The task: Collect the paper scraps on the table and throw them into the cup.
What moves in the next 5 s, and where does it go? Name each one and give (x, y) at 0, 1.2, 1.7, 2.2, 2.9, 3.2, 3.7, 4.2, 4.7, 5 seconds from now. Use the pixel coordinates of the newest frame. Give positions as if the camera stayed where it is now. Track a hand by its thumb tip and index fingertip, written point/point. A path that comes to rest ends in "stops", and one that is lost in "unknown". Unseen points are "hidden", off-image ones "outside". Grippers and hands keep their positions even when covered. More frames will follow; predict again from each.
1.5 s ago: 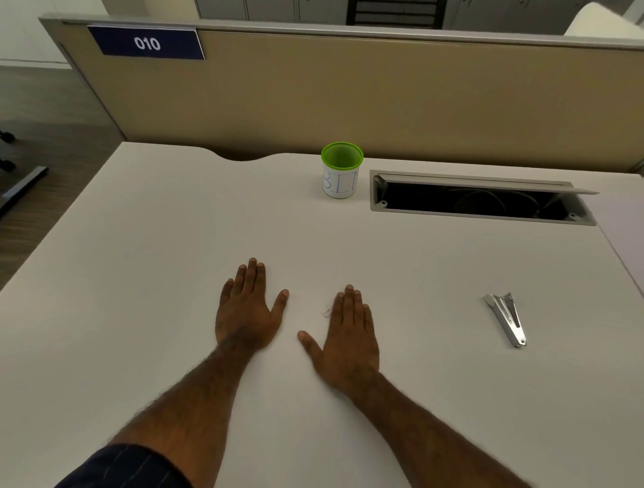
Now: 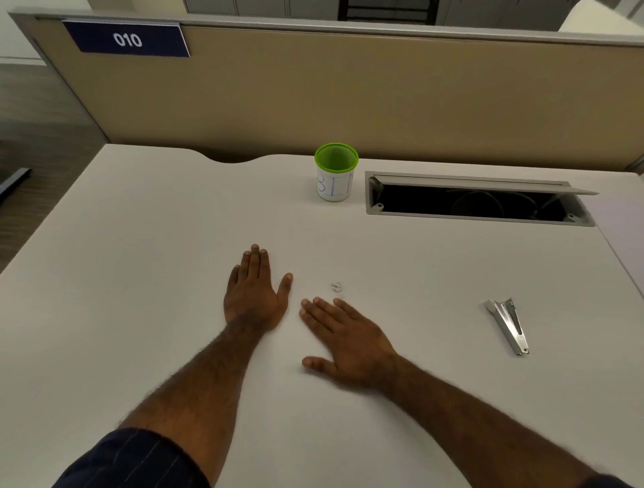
small white paper scraps: (336, 288) (342, 266) (334, 254) hidden hidden hidden (343, 193) (337, 142) hidden hidden
left hand: (286, 274)/(259, 248) (291, 263)/(261, 238) (292, 263)/(262, 237) stops
right hand: (304, 357)/(304, 307) (323, 278)/(357, 248) (321, 327)/(317, 283) (327, 260)/(333, 225) (345, 256)/(337, 252) (350, 277)/(342, 273) (345, 196)/(347, 192) (341, 144)/(338, 141) (345, 128)/(338, 129) (353, 140)/(344, 137)

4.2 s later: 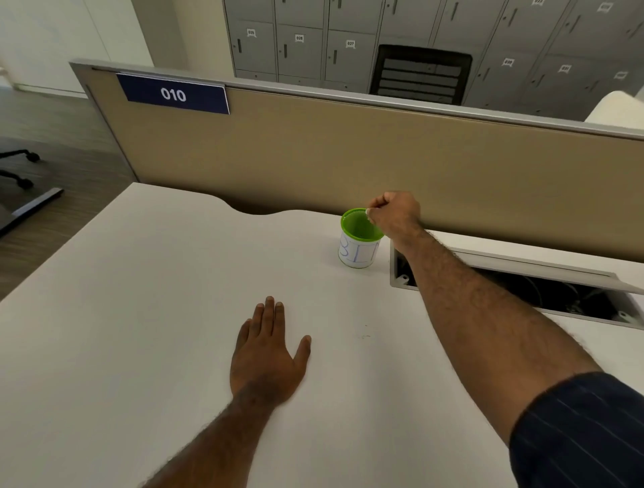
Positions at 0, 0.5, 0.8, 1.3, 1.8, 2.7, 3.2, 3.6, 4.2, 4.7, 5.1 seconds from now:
small white paper scraps: (365, 336) (365, 336) (365, 336) (365, 336) (365, 336) hidden hidden hidden hidden (385, 266) (363, 221)
right hand: (372, 212)/(368, 209) (378, 198)/(371, 198) (385, 211)/(375, 207) (389, 285)/(377, 282) (352, 292)/(364, 269) (342, 349)/(382, 316) (335, 333)/(339, 302) (361, 361)/(351, 356) (364, 367)/(359, 362) (387, 267)/(388, 261) (378, 208)/(367, 207)

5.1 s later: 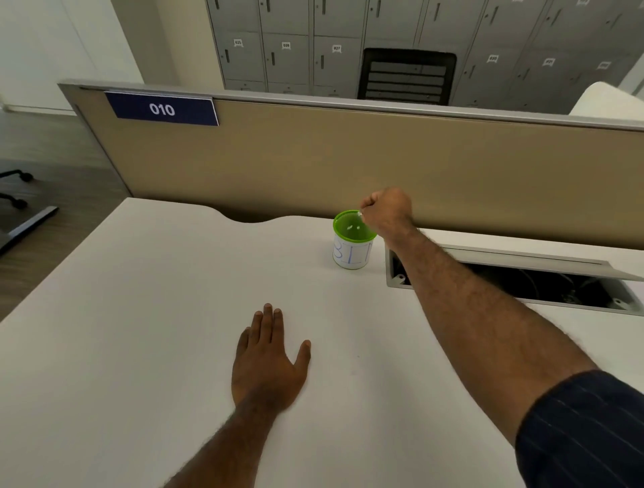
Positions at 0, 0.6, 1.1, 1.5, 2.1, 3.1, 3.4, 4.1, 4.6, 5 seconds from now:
right hand: (369, 210)/(359, 209) (372, 221)/(361, 214) (343, 283)/(332, 288) (373, 292)/(359, 307) (396, 326)/(375, 328) (347, 387)/(356, 342) (349, 400)/(349, 358) (360, 397)/(350, 396) (360, 431)/(349, 409) (379, 366)/(370, 358)

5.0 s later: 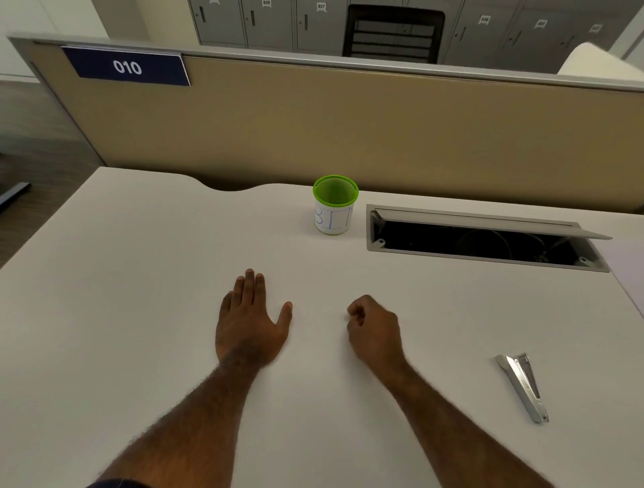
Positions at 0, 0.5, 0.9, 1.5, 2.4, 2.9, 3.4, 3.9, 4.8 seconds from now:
small white paper scraps: hidden (354, 198) (338, 191) hidden hidden hidden hidden hidden hidden
right hand: (358, 322)/(349, 316) (352, 193)/(357, 188) (351, 182)/(341, 180) (338, 180)/(339, 175) (364, 307)/(347, 297) (353, 357)/(373, 323) (343, 320)/(345, 292) (350, 342)/(333, 316) (327, 355)/(334, 327)

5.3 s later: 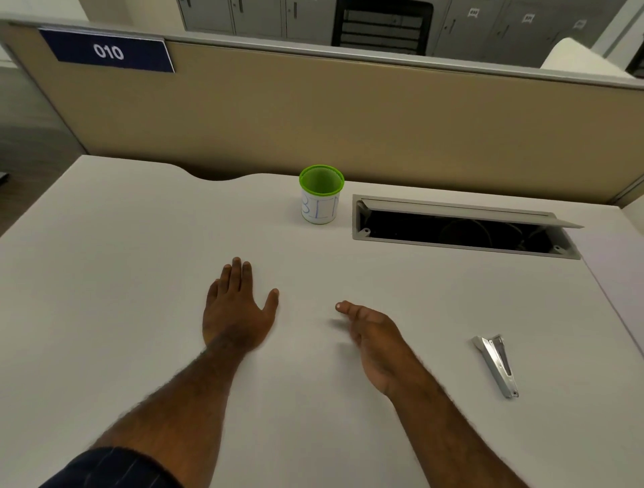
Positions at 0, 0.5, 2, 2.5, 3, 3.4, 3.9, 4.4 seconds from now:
tiny white paper scrap: (339, 305) (343, 215) hidden hidden hidden hidden hidden hidden
right hand: (350, 328)/(335, 307) (348, 220)/(340, 218) (315, 256)/(304, 259) (357, 260)/(343, 262) (345, 302)/(339, 287) (352, 313)/(349, 292) (364, 311)/(351, 295) (339, 353)/(319, 318)

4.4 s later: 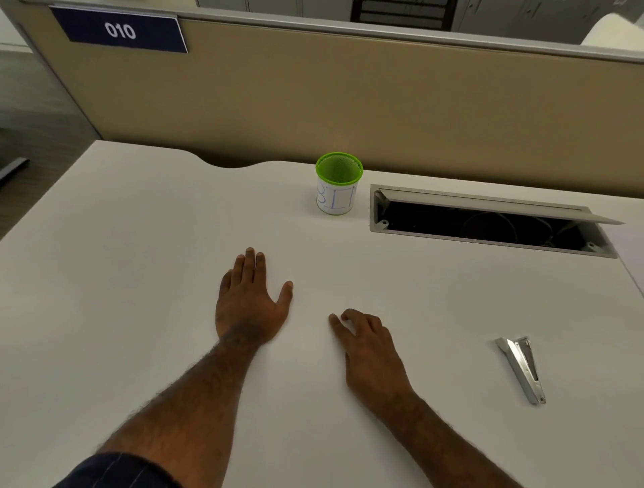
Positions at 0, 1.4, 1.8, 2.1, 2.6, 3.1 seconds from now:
tiny white paper scrap: hidden (362, 251) (348, 154) hidden hidden hidden
right hand: (355, 349)/(334, 312) (370, 271)/(359, 258) (354, 150)/(356, 150) (345, 156)/(344, 160) (341, 153)/(344, 154) (355, 158)/(352, 167)

